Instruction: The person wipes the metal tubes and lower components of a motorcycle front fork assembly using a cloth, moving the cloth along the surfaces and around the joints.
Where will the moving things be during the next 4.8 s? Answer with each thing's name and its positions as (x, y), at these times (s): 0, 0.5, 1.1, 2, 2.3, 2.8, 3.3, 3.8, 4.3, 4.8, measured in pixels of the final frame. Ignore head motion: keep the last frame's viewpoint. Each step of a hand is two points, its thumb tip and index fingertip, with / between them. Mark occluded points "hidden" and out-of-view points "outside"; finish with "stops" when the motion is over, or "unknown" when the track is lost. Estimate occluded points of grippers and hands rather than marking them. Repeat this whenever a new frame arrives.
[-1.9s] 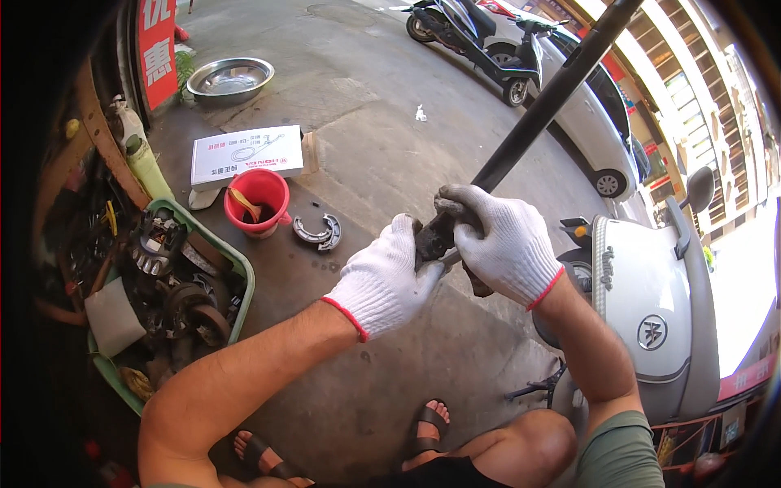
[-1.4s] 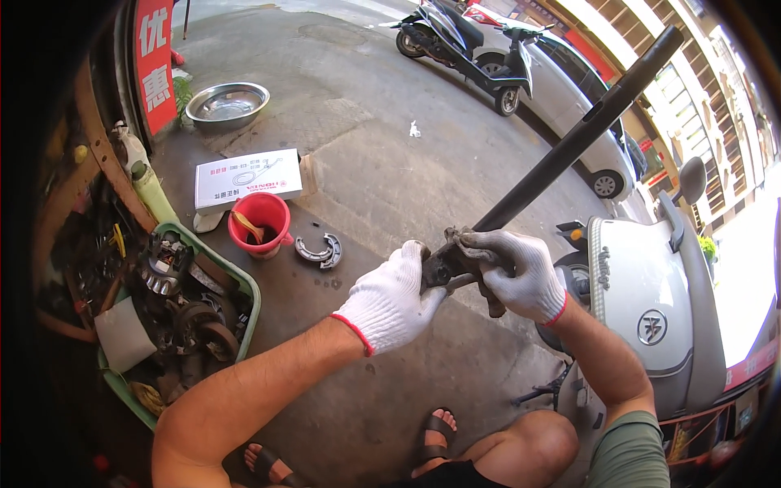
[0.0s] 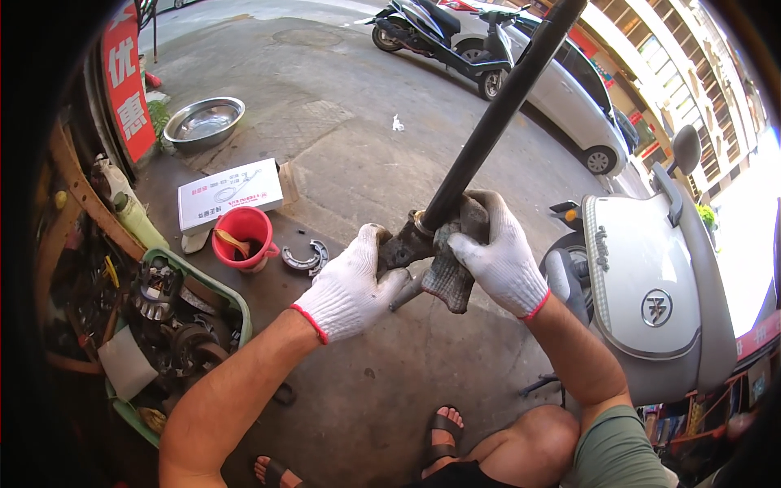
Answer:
motorcycle front fork assembly: (419, 233) (425, 239) (429, 247) (417, 234) (398, 206) (374, 189) (372, 182) (359, 179) (366, 189) (393, 211)
dirty gray glove rag: (453, 262) (456, 253) (455, 271) (449, 238) (470, 252) (461, 249) (472, 246) (471, 254) (464, 255) (478, 200)
left hand: (400, 274)/(383, 238) (403, 281)/(385, 249) (410, 288)/(388, 253) (401, 278)/(380, 244) (381, 242)/(365, 224) (356, 217)/(348, 208) (351, 201)/(343, 203) (336, 193)/(335, 193) (348, 214)/(337, 209) (379, 256)/(363, 235)
right hand: (455, 229)/(466, 198) (454, 227)/(454, 202) (456, 254)/(470, 245) (448, 215)/(451, 209) (473, 242)/(473, 226) (471, 255)/(476, 224) (484, 226)/(472, 228) (478, 252)/(473, 234) (485, 232)/(478, 224) (480, 199)/(484, 183)

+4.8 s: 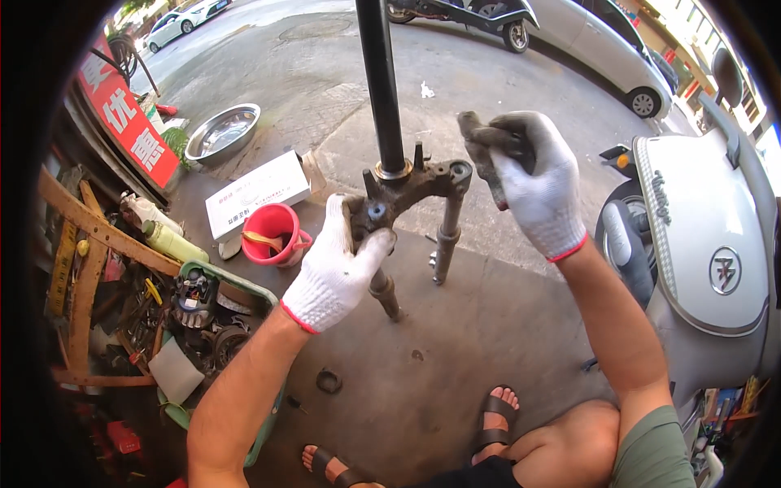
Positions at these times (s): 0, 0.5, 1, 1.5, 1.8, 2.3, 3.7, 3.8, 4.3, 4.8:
motorcycle front fork assembly: (395, 183) (406, 197) (407, 193) (411, 194) (412, 195) (414, 199) (419, 208) (424, 215) (435, 215) (451, 227)
dirty gray glove rag: (491, 152) (439, 164) (441, 165) (449, 169) (445, 166) (459, 132) (402, 168) (402, 175) (411, 177) (430, 188)
left hand: (385, 236)/(368, 215) (397, 253)/(379, 224) (400, 251)/(377, 224) (400, 252)/(376, 223) (401, 255)/(378, 227) (408, 257)/(381, 229) (420, 275)/(390, 242) (430, 280)/(398, 250) (439, 287)/(410, 258) (451, 302)/(417, 262)
right hand: (493, 150)/(494, 130) (439, 198)/(432, 181) (445, 195)/(433, 180) (458, 187)/(446, 166) (446, 195)/(441, 172) (478, 131)/(479, 97) (437, 184)/(408, 161) (451, 188)/(417, 171) (460, 185)/(418, 164) (442, 197)/(439, 188)

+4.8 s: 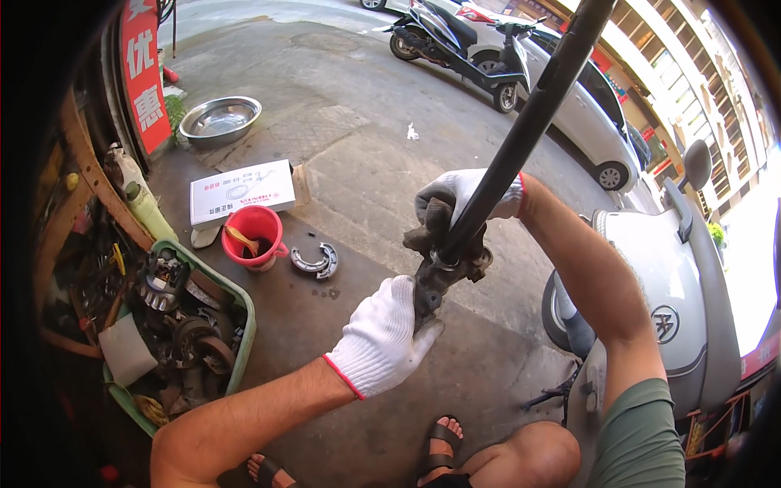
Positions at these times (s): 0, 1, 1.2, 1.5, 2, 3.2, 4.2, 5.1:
motorcycle front fork assembly: (444, 262) (451, 263) (446, 276) (441, 276) (451, 262) (441, 271) (435, 249) (423, 249)
dirty gray glove rag: (431, 227) (412, 206) (428, 243) (422, 249) (420, 214) (412, 238) (471, 207) (463, 247)
left hand: (434, 324)/(411, 287) (441, 320)/(414, 286) (446, 324)/(419, 293) (441, 318)/(417, 288) (444, 320)/(417, 287) (437, 320)/(415, 288) (426, 305)/(399, 266) (425, 302)/(398, 268)
right hand: (440, 237)/(437, 229) (431, 216)/(429, 192) (452, 244)/(439, 228) (447, 253)/(428, 237) (440, 217)/(439, 202) (438, 233)/(442, 219) (522, 217)/(493, 164) (446, 267)/(437, 239)

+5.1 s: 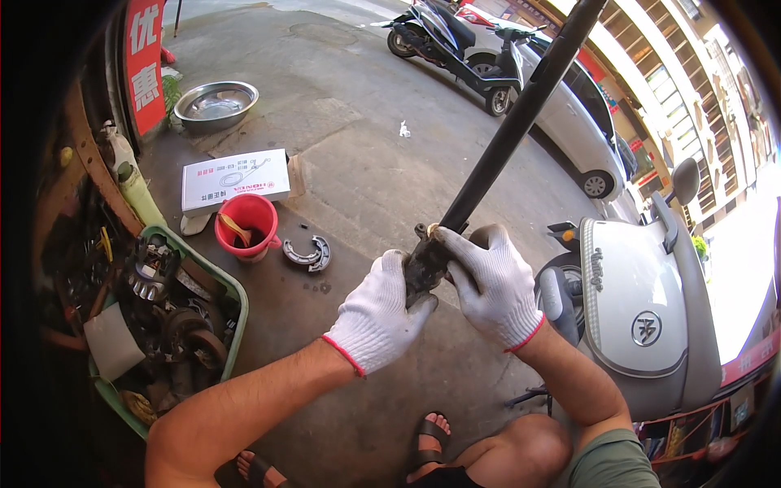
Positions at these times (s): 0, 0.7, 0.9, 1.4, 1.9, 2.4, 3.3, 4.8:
motorcycle front fork assembly: (431, 246) (445, 259) stops
dirty gray glove rag: (473, 248) (479, 273) (493, 283) (486, 265) (482, 269) (475, 272) (512, 265) (470, 199)
left hand: (430, 299)/(405, 265) (437, 315)/(416, 275) (432, 310)/(410, 270) (434, 308)/(408, 272) (431, 311)/(407, 274) (431, 311)/(406, 271) (435, 313)/(409, 274) (428, 311)/(406, 258)
right hand: (455, 266)/(449, 238) (478, 272)/(470, 260) (493, 271)/(486, 254) (483, 265)/(476, 253) (485, 264)/(479, 250) (476, 254)/(476, 248) (504, 275)/(500, 261) (468, 224)/(488, 178)

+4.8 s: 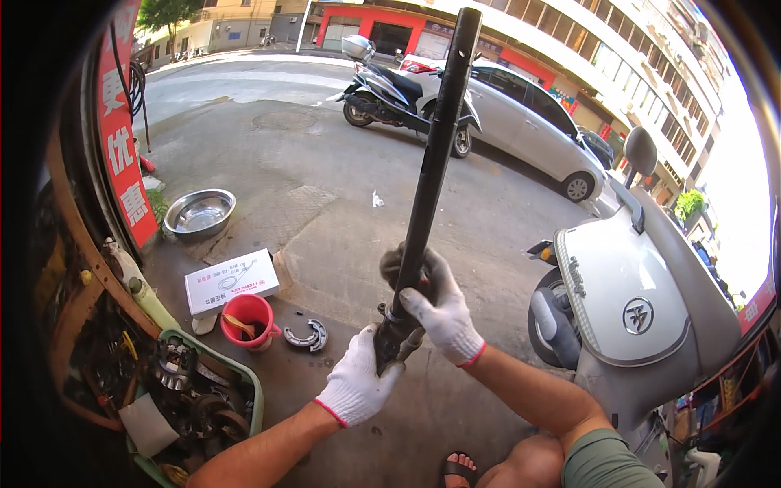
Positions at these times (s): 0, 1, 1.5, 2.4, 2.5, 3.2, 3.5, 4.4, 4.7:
motorcycle front fork assembly: (398, 317) (407, 262) (396, 315) (363, 285) (358, 281) (370, 308) (375, 333) (438, 349) (379, 337)
dirty gray glove rag: (397, 267) (394, 291) (502, 55) (416, 232) (391, 247) (451, 133) (531, 148) (434, 195) (385, 266)
left hand: (395, 365)/(368, 325) (397, 364)/(372, 328) (390, 359)/(369, 321) (337, 311)/(336, 288) (341, 313)/(336, 294) (359, 331)/(356, 316) (360, 350)/(366, 328) (409, 306)/(408, 280) (342, 241)/(345, 230)
right hand: (400, 288)/(409, 243) (407, 318)/(387, 309) (500, 55)/(494, 13) (425, 238)/(407, 215) (396, 257)/(380, 226) (441, 139)/(455, 113) (527, 144)/(568, 102) (451, 216)/(410, 187) (388, 271)/(369, 246)

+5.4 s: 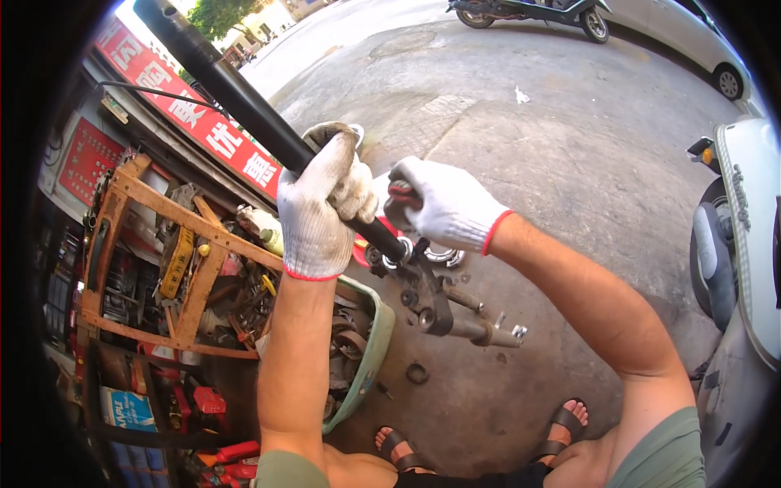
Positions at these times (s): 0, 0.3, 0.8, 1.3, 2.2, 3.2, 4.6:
motorcycle front fork assembly: (403, 259) (393, 269) (382, 268) (385, 242) (408, 252) (416, 236) (397, 182)
dirty gray glove rag: (402, 204) (404, 204) (395, 233) (408, 185) (434, 212) (427, 186) (413, 227)
left hand: (333, 132)/(352, 135) (322, 167)/(351, 164) (329, 141)/(351, 137) (362, 97)/(369, 117) (392, 94)/(390, 111) (394, 94)/(391, 107) (385, 101)/(377, 111)
right hand: (409, 202)/(405, 183) (420, 213)/(389, 181) (399, 232)/(392, 212) (415, 203)/(400, 154) (448, 193)/(432, 193) (426, 175)/(416, 159) (450, 219)/(443, 202)

